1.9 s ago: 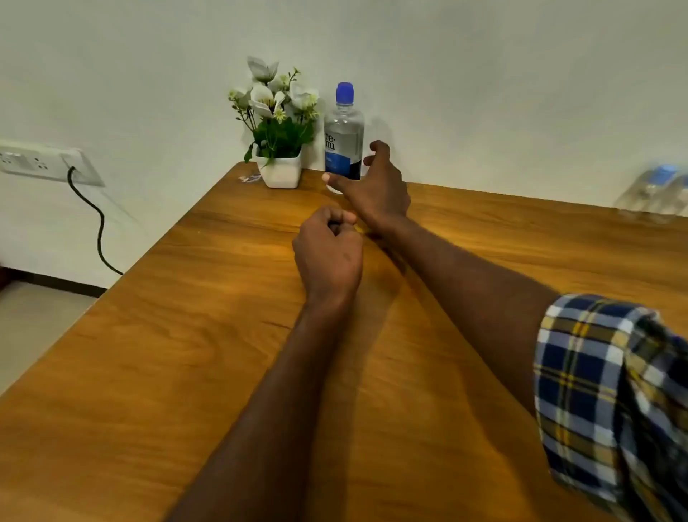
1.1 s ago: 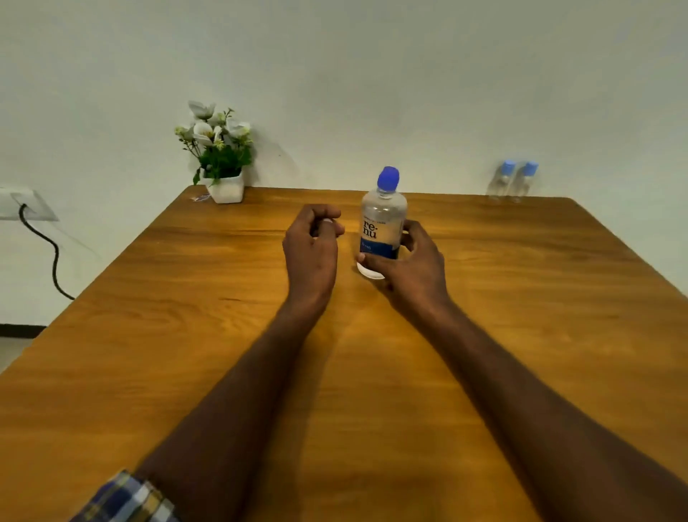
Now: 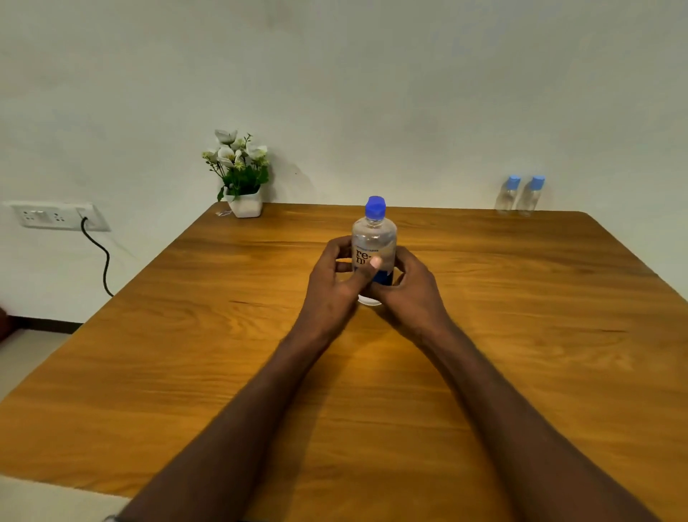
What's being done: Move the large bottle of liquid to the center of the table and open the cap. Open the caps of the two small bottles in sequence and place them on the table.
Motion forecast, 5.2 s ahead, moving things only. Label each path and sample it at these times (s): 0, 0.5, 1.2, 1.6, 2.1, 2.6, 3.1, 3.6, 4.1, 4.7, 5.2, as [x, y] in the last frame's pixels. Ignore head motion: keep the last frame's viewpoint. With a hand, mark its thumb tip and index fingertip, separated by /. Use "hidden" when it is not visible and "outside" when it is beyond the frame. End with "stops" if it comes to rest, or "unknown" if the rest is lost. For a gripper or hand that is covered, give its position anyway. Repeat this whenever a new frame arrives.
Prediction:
dark blue cap: [375, 208] [381, 205] [345, 205] [323, 256] [324, 271] stops
small clear bottle: [507, 200] [507, 200] [507, 200] [507, 200] [507, 200] [507, 200] [507, 200] [507, 200] [508, 196] [496, 192] [495, 265]
light blue cap: [513, 183] [513, 183] [513, 183] [513, 183] [513, 183] [513, 183] [513, 183] [513, 183] [513, 182] [506, 173] [514, 238]
left hand: [378, 255]/[363, 235] [370, 198]/[380, 189] [339, 199]/[342, 198] [334, 269]/[329, 251] [337, 290]/[334, 268] [319, 204]/[297, 206] [493, 247]/[480, 267] [467, 228]/[464, 246] [471, 226]/[469, 246] [471, 221]/[471, 239] [463, 244]/[470, 260]
right hand: [355, 279]/[374, 245] [356, 274]/[376, 236] [356, 272]/[375, 236] [356, 270]/[378, 235] [359, 265]/[381, 236] [373, 285]/[402, 218] [532, 257]/[531, 242] [503, 216]/[512, 214] [498, 189]/[523, 188] [496, 183]/[511, 177] [497, 245]/[513, 244]

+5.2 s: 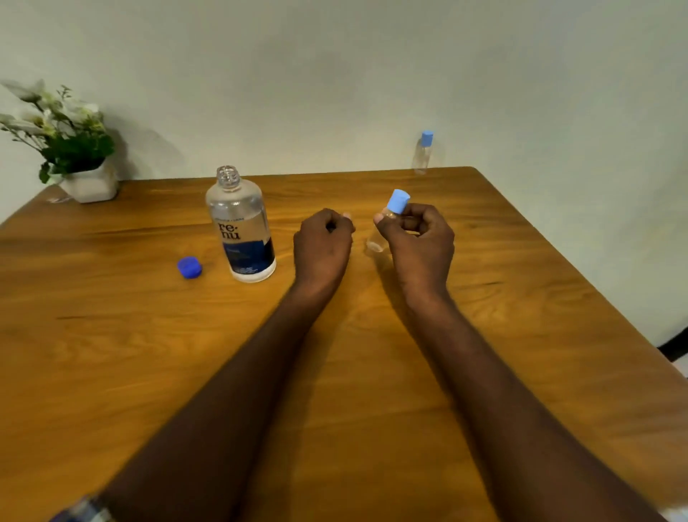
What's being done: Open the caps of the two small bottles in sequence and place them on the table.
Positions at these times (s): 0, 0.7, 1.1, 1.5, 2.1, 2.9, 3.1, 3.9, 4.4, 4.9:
small clear bottle: [383, 232] [350, 267] [354, 258] [363, 249] [360, 249] [335, 255] [320, 268] [309, 266] [310, 266] [321, 253]
light blue cap: [398, 201] [343, 230] [339, 224] [349, 214] [342, 217] [306, 250] [296, 259] [189, 305] [187, 310] [187, 314]
left hand: [347, 213]/[357, 230] [337, 225]/[351, 210] [336, 226]/[343, 210] [328, 211]/[343, 197] [329, 222]/[346, 195] [333, 209]/[332, 211] [316, 259]/[309, 245] [219, 294]/[204, 300] [210, 304]/[184, 284] [348, 290]/[341, 287]
right hand: [381, 211]/[397, 207] [344, 250]/[341, 242] [346, 245]/[343, 240] [353, 235]/[355, 228] [352, 236]/[350, 230] [334, 254]/[338, 234] [313, 260]/[325, 243] [306, 275]/[316, 234] [305, 283]/[316, 241] [414, 217]/[410, 207]

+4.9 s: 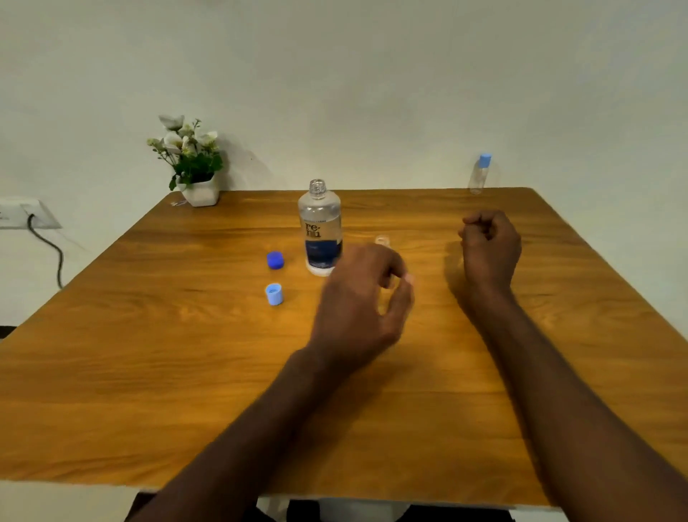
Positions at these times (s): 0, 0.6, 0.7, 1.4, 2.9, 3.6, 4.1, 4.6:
small clear bottle: [478, 180] [478, 180] [478, 180] [479, 176] [461, 246] [458, 249] [458, 241] [473, 233]
light blue cap: [484, 161] [484, 161] [484, 161] [485, 160] [434, 226] [429, 238] [426, 241] [449, 224]
left hand: [408, 279]/[402, 276] [453, 236]/[461, 232] [445, 230]/[452, 225] [452, 228]/[459, 220] [433, 224]/[432, 225] [441, 227]/[425, 238] [442, 222]/[420, 258] [435, 230]/[443, 211]
right hand: [466, 229]/[463, 220] [472, 212]/[474, 211] [465, 203]/[471, 203] [476, 175]/[488, 173] [460, 223]/[446, 257] [451, 225]/[447, 248] [457, 215]/[463, 233] [467, 209]/[462, 228]

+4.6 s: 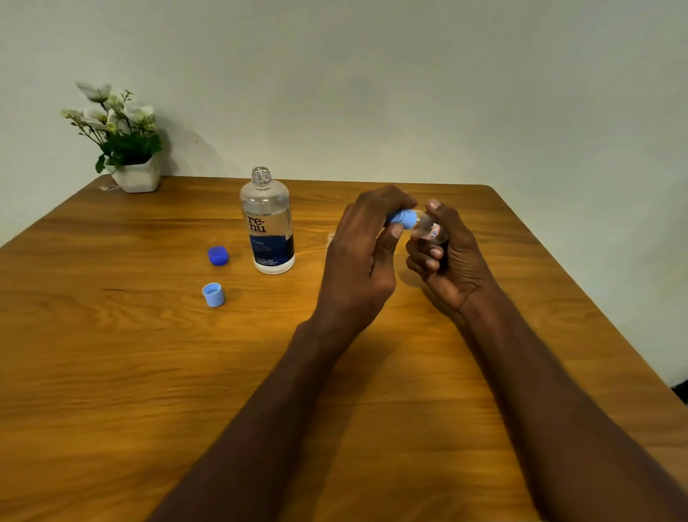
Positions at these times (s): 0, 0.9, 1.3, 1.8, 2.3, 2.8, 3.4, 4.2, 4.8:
small clear bottle: [330, 243] [330, 243] [330, 243] [330, 243] [330, 243] [330, 243] [330, 243] [330, 243] [309, 228]
small clear bottle: [431, 229] [408, 235] [398, 225] [384, 237] [359, 262] [358, 261] [359, 262] [351, 258] [351, 258]
light blue cap: [404, 220] [386, 208] [348, 204] [224, 249] [173, 293] [193, 309] [210, 315] stops
left hand: [391, 226]/[399, 205] [365, 215]/[388, 186] [365, 190]/[357, 202] [222, 255]/[227, 221] [180, 296]/[170, 279] [204, 311]/[190, 301] [232, 330]/[183, 301] [178, 238]/[181, 248] [177, 237]/[180, 239]
right hand: [425, 204]/[420, 223] [404, 233]/[404, 227] [399, 235]/[399, 215] [380, 251]/[381, 226] [354, 273]/[364, 243] [354, 272]/[360, 247] [351, 280]/[361, 244] [331, 255]/[358, 217] [296, 222]/[318, 206]

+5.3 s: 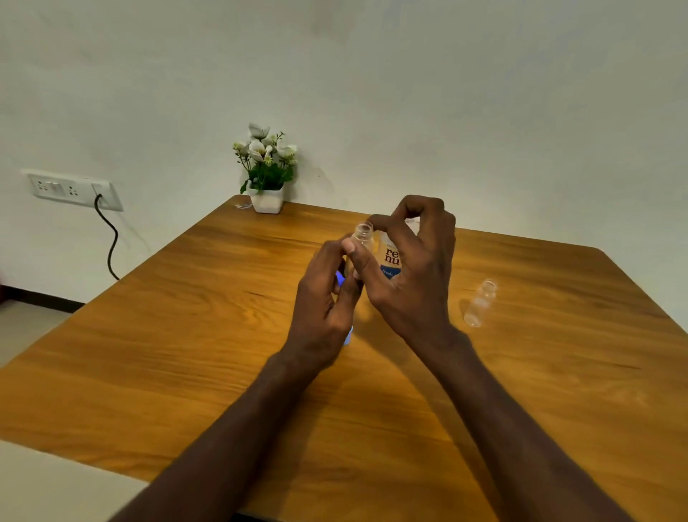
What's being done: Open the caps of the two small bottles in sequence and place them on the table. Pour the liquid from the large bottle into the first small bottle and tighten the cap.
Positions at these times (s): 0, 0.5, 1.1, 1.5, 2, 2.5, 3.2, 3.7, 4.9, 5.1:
large clear Renu bottle: [398, 256] [398, 256] [400, 257] [398, 246] [394, 240] [391, 243] [395, 245] [399, 245] [404, 242] [404, 242]
small clear bottle: [358, 248] [319, 230] [347, 238] [349, 238] [338, 233] [335, 232] [339, 238] [341, 241] stops
left hand: [358, 266]/[363, 251] [327, 239]/[322, 229] [344, 249]/[352, 225] [360, 245]/[350, 226] [343, 240]/[338, 217] [342, 242]/[335, 216] [345, 247]/[341, 223] [349, 251]/[343, 227] [349, 254]/[345, 232] [350, 254]/[346, 232]
right hand: [354, 238]/[372, 221] [391, 241]/[445, 215] [372, 253]/[413, 231] [373, 243]/[417, 220] [371, 247]/[410, 213] [372, 257]/[403, 216] [380, 260]/[406, 216] [386, 262]/[407, 216] [398, 264]/[405, 216] [399, 264]/[406, 216]

